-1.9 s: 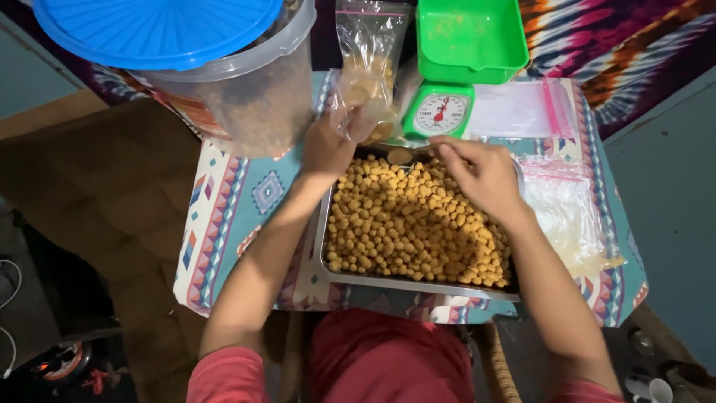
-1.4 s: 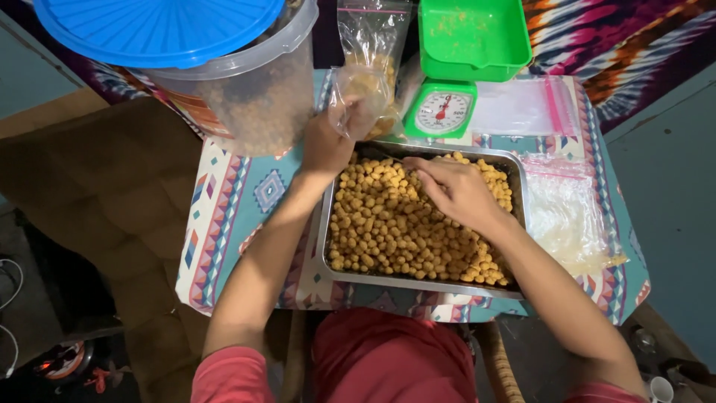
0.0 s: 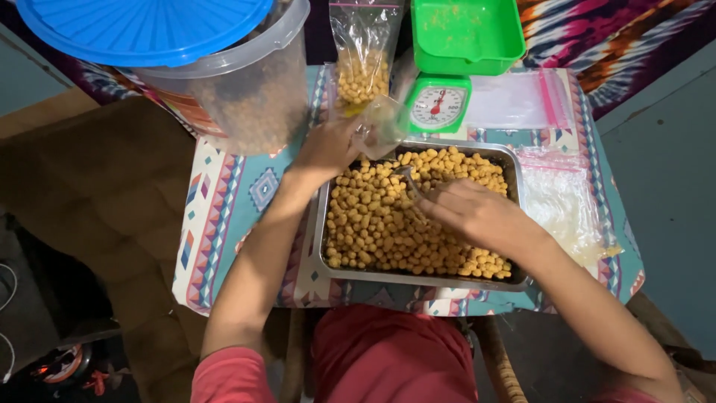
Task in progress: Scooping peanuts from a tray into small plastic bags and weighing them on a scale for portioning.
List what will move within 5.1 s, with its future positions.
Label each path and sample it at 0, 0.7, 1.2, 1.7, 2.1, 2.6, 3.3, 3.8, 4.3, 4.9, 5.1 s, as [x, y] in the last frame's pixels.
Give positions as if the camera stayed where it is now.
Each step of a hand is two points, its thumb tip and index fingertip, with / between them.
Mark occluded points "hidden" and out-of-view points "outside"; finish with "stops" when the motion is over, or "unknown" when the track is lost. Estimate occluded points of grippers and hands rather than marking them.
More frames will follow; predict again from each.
metal spoon: [414, 188] [452, 165] [454, 170] [459, 171] [456, 171] [462, 171] [457, 174] [455, 189] [443, 167] [459, 174] [460, 175]
small clear plastic bag: [379, 127] [387, 152] [383, 176] [382, 177] [388, 176] [393, 174] [386, 173] [384, 176] stops
left hand: [361, 142]/[369, 125] [386, 190]/[380, 140] [361, 191]/[365, 135] [364, 178]/[351, 162] [364, 170]/[379, 167] [386, 146]/[386, 126] [371, 137]/[382, 127] [376, 138]/[373, 132] [369, 130]/[375, 139] [375, 136]/[376, 135] [376, 137]/[376, 134]
right hand: [435, 214]/[423, 209] [498, 147]/[478, 152] [485, 153]/[469, 160] [495, 142]/[476, 154] [493, 142]/[473, 154] [495, 145]/[477, 157] [491, 157]/[474, 168] [483, 181]/[469, 187] [473, 151]/[458, 162] [501, 140]/[481, 152] [507, 138]/[485, 149]

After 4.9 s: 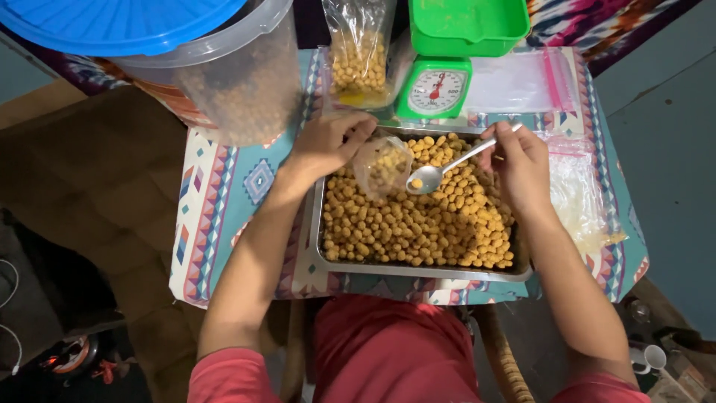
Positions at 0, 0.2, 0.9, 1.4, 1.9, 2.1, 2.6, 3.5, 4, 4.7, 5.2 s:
metal spoon: [459, 160] [460, 162] [460, 153] [460, 145] [468, 142] [455, 147] [449, 142] [456, 113] [472, 127] [448, 140] [468, 138]
small clear plastic bag: [383, 167] [383, 168] [387, 144] [402, 147] [389, 128] [390, 129] [390, 128] [390, 130] [386, 125] stops
left hand: [371, 122]/[373, 121] [372, 123]/[373, 120] [380, 189]/[390, 109] [411, 179]/[402, 125] [412, 159]/[388, 100] [411, 161]/[387, 104] [407, 162]/[381, 108] [410, 158]/[385, 107] [414, 155]/[385, 104] [407, 156]/[381, 107] [413, 153]/[391, 100]
right hand: [503, 124]/[483, 137] [509, 122]/[487, 134] [435, 165]/[429, 156] [480, 153]/[470, 154] [503, 120]/[485, 133] [482, 129]/[470, 141] [491, 112]/[472, 127] [521, 79]/[496, 89] [519, 95]/[496, 110] [481, 100]/[466, 120] [521, 84]/[494, 104]

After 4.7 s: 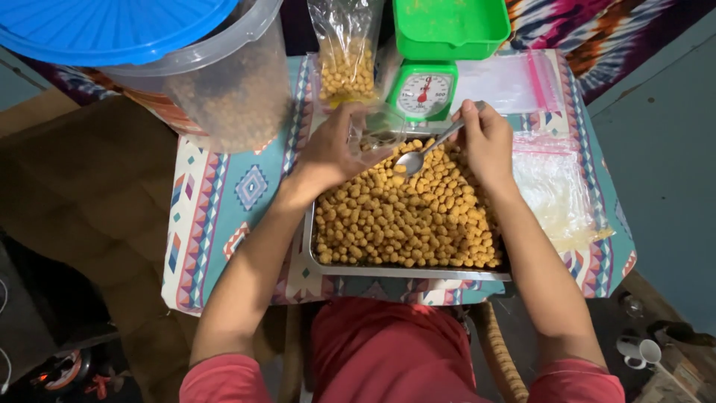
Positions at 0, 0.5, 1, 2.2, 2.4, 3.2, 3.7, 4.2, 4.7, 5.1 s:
metal spoon: [436, 142] [454, 140] [452, 95] [433, 146] [437, 144] [454, 85] [433, 137] [421, 149] [435, 143] [444, 143]
right hand: [467, 102]/[452, 122] [503, 86]/[479, 106] [522, 96]/[496, 96] [464, 100]/[449, 120] [468, 98]/[453, 118] [533, 94]/[504, 90] [457, 108]/[444, 124] [439, 114]/[432, 139] [466, 100]/[450, 118] [487, 91]/[464, 110]

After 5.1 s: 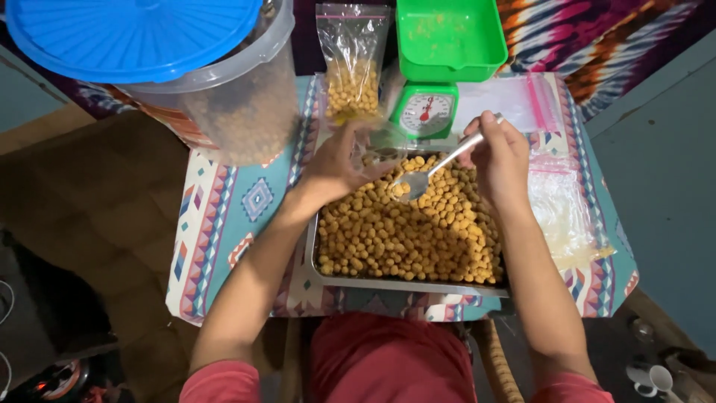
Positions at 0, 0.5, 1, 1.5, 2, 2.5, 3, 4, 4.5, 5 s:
metal spoon: [445, 161] [451, 118] [455, 151] [423, 166] [435, 163] [449, 167] [444, 129] [423, 164] [445, 162] [438, 133]
left hand: [404, 170]/[383, 125] [401, 181]/[383, 132] [400, 180]/[378, 133] [402, 171]/[379, 128] [400, 173]/[377, 130] [406, 175]/[382, 132] [401, 182]/[381, 132] [395, 163]/[367, 121] [396, 163]/[369, 121] [400, 176]/[375, 131]
right hand: [486, 112]/[465, 130] [515, 118]/[488, 115] [499, 109]/[475, 129] [435, 135]/[430, 157] [466, 122]/[450, 140] [483, 116]/[464, 137] [506, 135]/[483, 133] [442, 133]/[435, 151] [483, 115]/[463, 132] [501, 119]/[474, 123]

